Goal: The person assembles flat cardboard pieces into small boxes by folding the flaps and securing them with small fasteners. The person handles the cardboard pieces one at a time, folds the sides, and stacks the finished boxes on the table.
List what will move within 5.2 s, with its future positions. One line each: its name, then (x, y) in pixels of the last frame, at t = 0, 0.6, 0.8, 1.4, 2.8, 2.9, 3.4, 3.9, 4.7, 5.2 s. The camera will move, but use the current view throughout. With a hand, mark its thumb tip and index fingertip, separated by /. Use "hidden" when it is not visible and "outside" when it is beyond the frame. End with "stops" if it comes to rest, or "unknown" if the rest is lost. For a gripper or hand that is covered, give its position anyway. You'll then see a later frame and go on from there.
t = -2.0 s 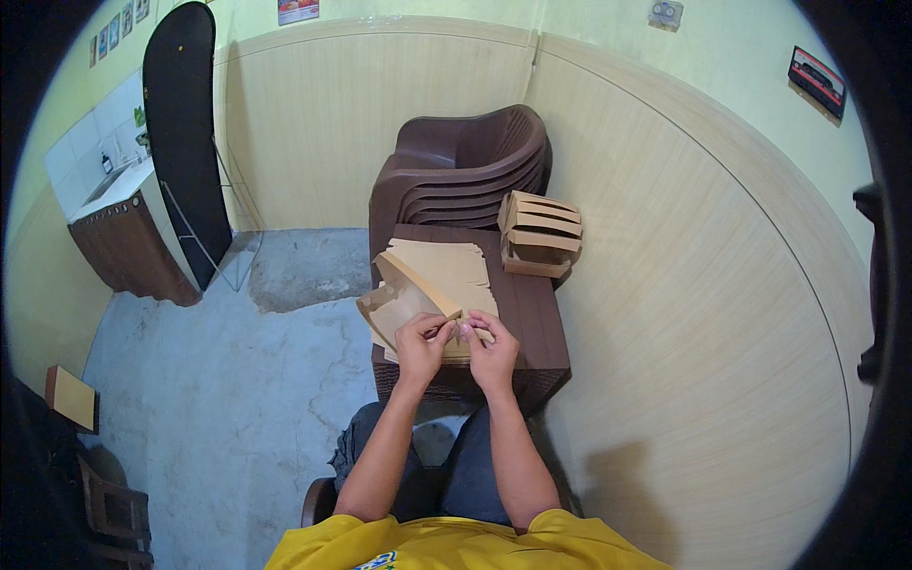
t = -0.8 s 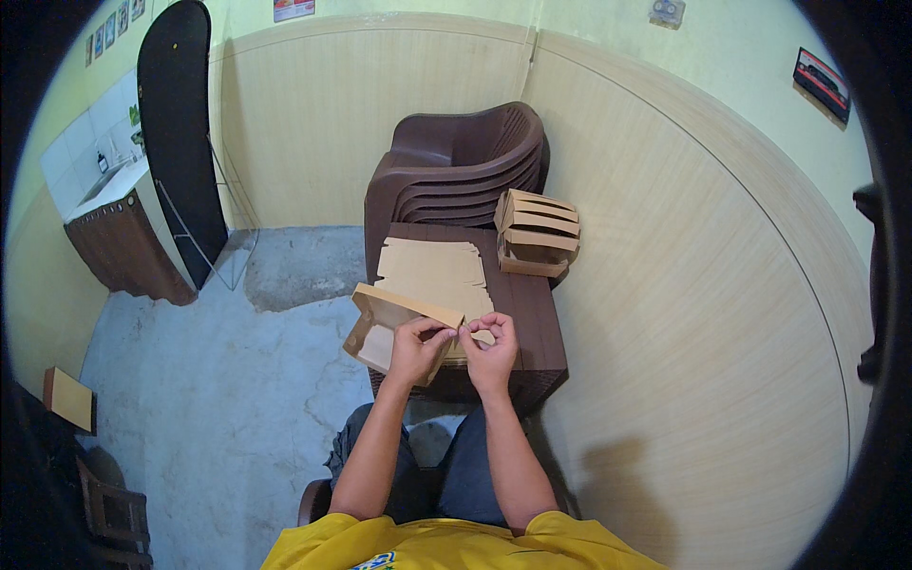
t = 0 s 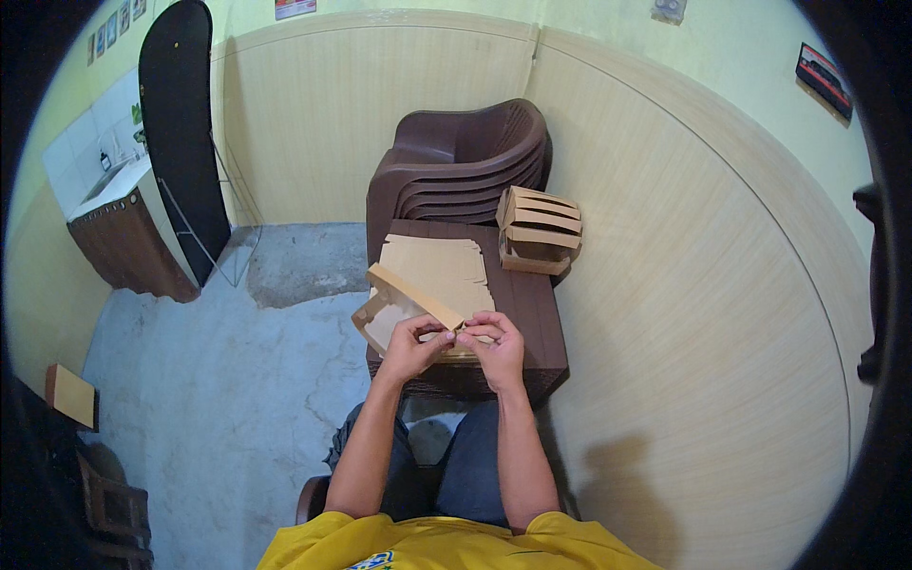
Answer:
brown cardboard clamshell box: (405, 311) (413, 296) (408, 300) (408, 299) (403, 301) (403, 300) (437, 352) (435, 363) (434, 362) (452, 372)
left hand: (451, 334)/(451, 329) (445, 324)/(447, 322) (449, 325)/(448, 319) (451, 326)/(450, 320) (444, 330)/(441, 320) (441, 330)/(439, 319) (420, 352)/(420, 337) (383, 333)/(384, 300) (423, 360)/(419, 335) (426, 345)/(420, 333)
right hand: (457, 337)/(474, 316) (449, 331)/(467, 319) (451, 329)/(472, 317) (465, 322)/(475, 312) (452, 321)/(455, 306) (448, 325)/(453, 306) (484, 313)/(494, 299) (479, 317)/(472, 321) (452, 327)/(446, 325) (438, 337)/(438, 329)

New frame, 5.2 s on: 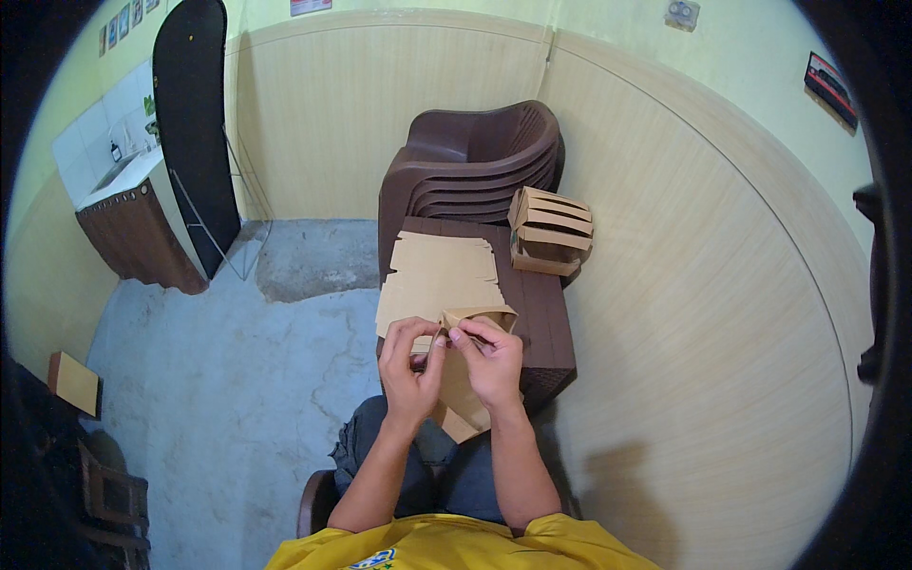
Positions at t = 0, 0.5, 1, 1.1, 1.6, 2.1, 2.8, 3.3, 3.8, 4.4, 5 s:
brown cardboard clamshell box: (463, 368) (468, 373) (461, 367) (463, 367) (461, 363) (459, 363) (469, 376) (476, 383) (475, 380) (500, 375) (502, 378)
left hand: (438, 340)/(432, 328) (438, 338)/(437, 329) (443, 339)/(443, 328) (444, 338)/(444, 329) (442, 332)/(442, 321) (447, 339)/(445, 325) (450, 349)/(451, 337) (456, 363)/(456, 348) (459, 364)/(461, 349) (464, 371)/(468, 352) (471, 376)/(474, 359)
right hand: (450, 333)/(450, 325) (447, 339)/(449, 332) (449, 340)/(452, 333) (451, 340)/(452, 333) (452, 337)/(453, 331) (458, 341)/(458, 333) (459, 356)/(462, 347) (465, 364)/(468, 359) (467, 370)/(469, 365) (474, 376)/(473, 361) (480, 372)/(481, 357)

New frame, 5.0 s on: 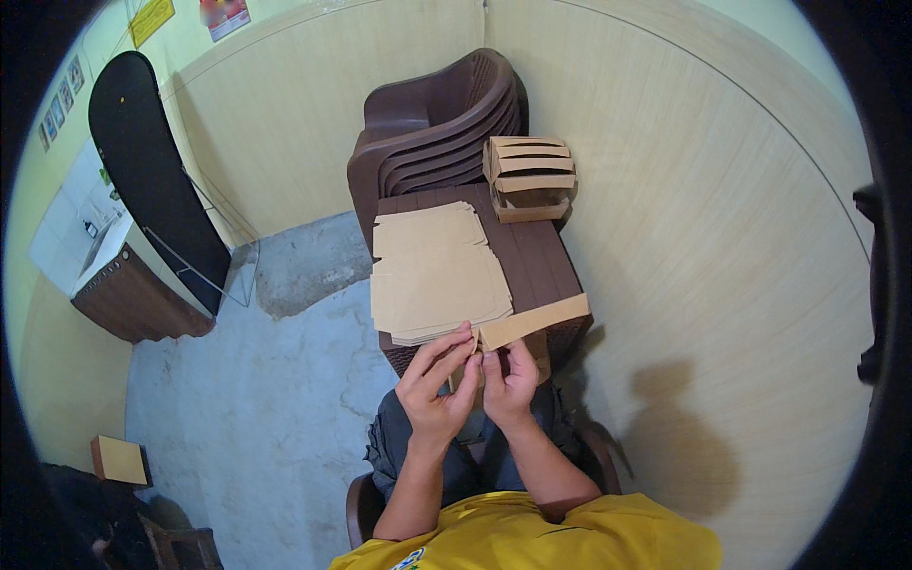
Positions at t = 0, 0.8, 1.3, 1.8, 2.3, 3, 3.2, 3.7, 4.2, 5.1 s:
brown cardboard clamshell box: (507, 351) (515, 367) (522, 360) (501, 378) (491, 373) (517, 371) (526, 370) (551, 357) (549, 364) (540, 364)
left hand: (473, 356)/(471, 339) (464, 364)/(461, 354) (474, 365)/(474, 353) (473, 367)/(469, 344) (469, 367)/(466, 361) (467, 368)/(459, 369) (467, 368)/(458, 368) (468, 363)/(451, 341) (467, 353)/(449, 331) (442, 333)/(427, 327)
right hand: (484, 348)/(481, 332) (478, 357)/(479, 343) (480, 357)/(486, 343) (482, 359)/(486, 350) (480, 355)/(484, 352) (476, 359)/(475, 347) (477, 359)/(477, 347) (469, 348)/(481, 329) (468, 349)/(476, 328) (466, 339)/(464, 326)

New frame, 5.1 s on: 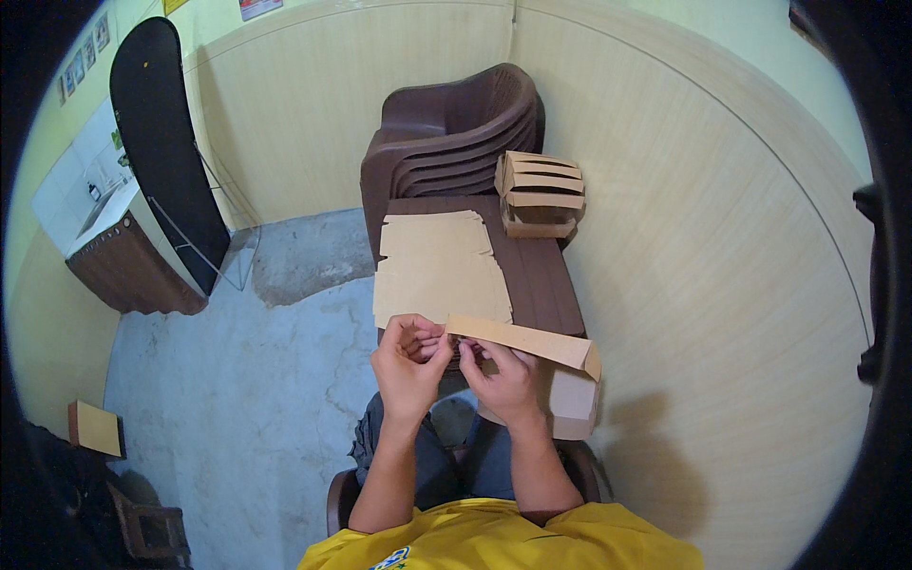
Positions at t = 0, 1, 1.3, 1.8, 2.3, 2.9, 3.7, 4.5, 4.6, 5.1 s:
brown cardboard clamshell box: (539, 373) (531, 367) (527, 371) (528, 381) (534, 383) (500, 344) (471, 366) (451, 369) (451, 367) (459, 376)
left hand: (446, 335)/(432, 327) (456, 346)/(453, 331) (461, 346)/(456, 328) (456, 349)/(452, 331) (461, 353)/(464, 339) (479, 354)/(465, 318) (471, 352)/(469, 329) (469, 362)/(468, 343) (468, 362)/(465, 342) (469, 367)/(470, 348)
right hand: (469, 343)/(469, 330) (469, 341)/(472, 330) (467, 343)/(469, 333) (467, 346)/(470, 337) (473, 349)/(474, 338) (485, 351)/(484, 339) (476, 345)/(478, 336) (477, 351)/(488, 337) (476, 352)/(488, 338) (476, 353)/(492, 346)

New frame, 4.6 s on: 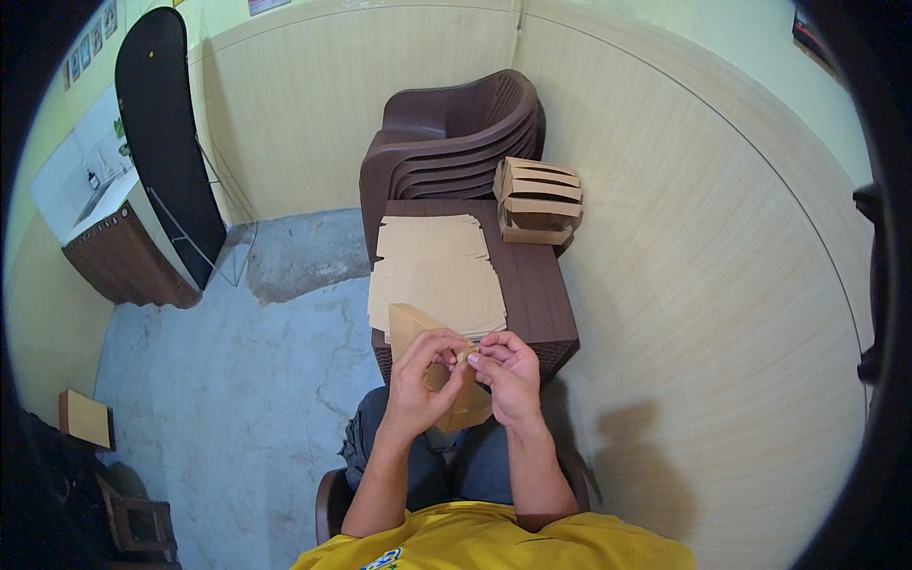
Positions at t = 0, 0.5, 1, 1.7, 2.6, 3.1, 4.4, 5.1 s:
brown cardboard clamshell box: (445, 369) (453, 378) (461, 369) (473, 373) (471, 370) (478, 357) (490, 358) (472, 323)
left hand: (462, 364)/(460, 344) (463, 369)/(464, 350) (455, 364)/(455, 343) (463, 382)/(454, 338) (445, 363)/(438, 345) (449, 342)/(442, 334) (471, 352)/(480, 343) (426, 309)/(410, 275)
right hand: (470, 355)/(482, 341) (470, 356)/(486, 350) (468, 355)/(495, 351) (481, 347)/(500, 336) (508, 352)/(509, 337) (509, 348)/(505, 342) (512, 357)/(513, 345) (501, 310)/(503, 302)

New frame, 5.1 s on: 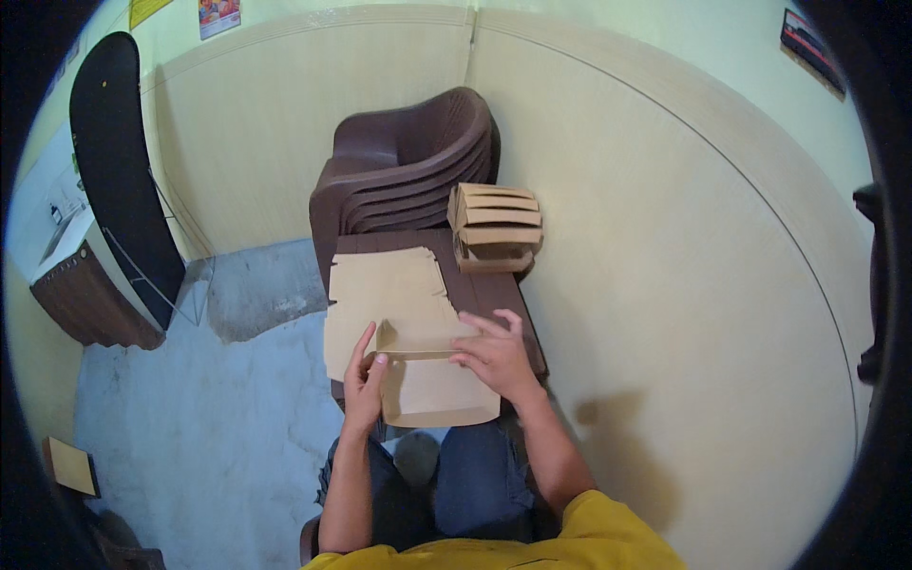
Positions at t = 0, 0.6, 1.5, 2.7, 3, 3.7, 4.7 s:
brown cardboard clamshell box: (433, 368) (419, 308) (415, 336) hidden hidden hidden hidden
stack of nested cardboard boxes: (494, 227) (496, 225) (426, 274) (488, 227) stops
left hand: (383, 356)/(364, 322) (382, 311)/(362, 289) (385, 311)/(372, 288) (381, 312)/(374, 294) (384, 314)/(385, 301) (404, 340)/(395, 320) (390, 384)/(386, 367)
right hand: (462, 352)/(464, 343) (486, 275)/(483, 265) (449, 343)/(432, 333) (486, 274)/(482, 262) (482, 276)/(482, 255) (444, 344)/(453, 321) (443, 378)/(441, 365)

